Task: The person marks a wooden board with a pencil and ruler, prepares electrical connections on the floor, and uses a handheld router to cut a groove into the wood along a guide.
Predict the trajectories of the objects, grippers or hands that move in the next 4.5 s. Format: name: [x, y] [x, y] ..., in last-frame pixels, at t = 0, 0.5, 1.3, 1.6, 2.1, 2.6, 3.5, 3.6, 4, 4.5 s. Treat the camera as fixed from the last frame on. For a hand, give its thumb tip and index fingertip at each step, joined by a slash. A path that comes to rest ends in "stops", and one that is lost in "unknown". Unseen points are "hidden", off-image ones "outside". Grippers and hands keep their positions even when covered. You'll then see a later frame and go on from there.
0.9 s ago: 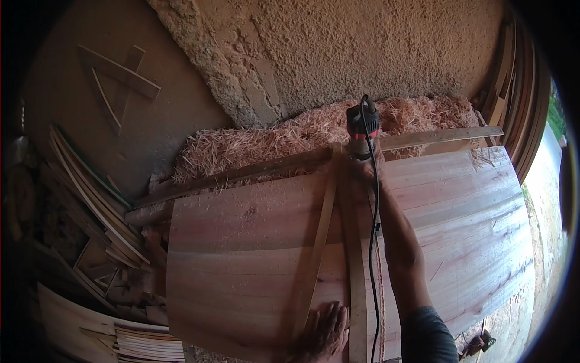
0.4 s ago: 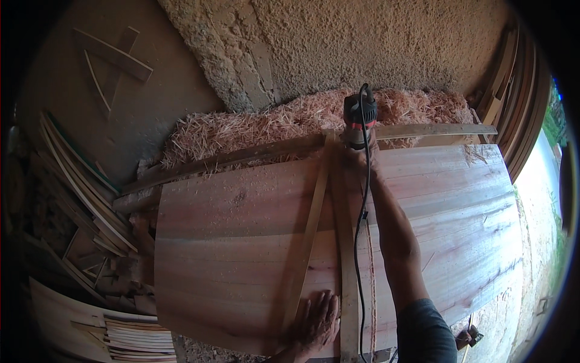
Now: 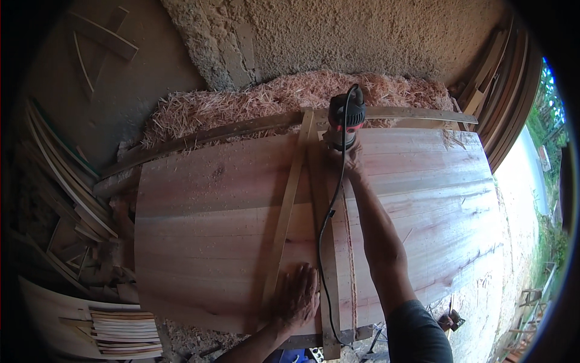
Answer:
black and red handheld router: [345, 122] [373, 174] [379, 269] [382, 294] [385, 310] [384, 318] [393, 332] [411, 335] outside hidden
braced wooden T-square guide: [322, 216] [322, 216] [322, 216] [322, 216] [322, 216] [322, 216] [322, 216] [329, 220] [312, 224] [350, 222]
left hand: [319, 295]/[313, 270] [321, 291]/[317, 266] [317, 286]/[312, 263] [317, 283]/[313, 261] [318, 282]/[313, 260] [317, 281]/[313, 259] [318, 284]/[312, 261] [317, 283]/[311, 260] [314, 282]/[310, 259] [356, 274]/[355, 252]
right hand: [332, 149]/[342, 132] [348, 204]/[357, 183] [349, 289]/[357, 271] [351, 310]/[359, 293] [354, 323]/[362, 307] [353, 327]/[361, 311] [377, 326]/[393, 311] [396, 329]/[415, 315] outside outside

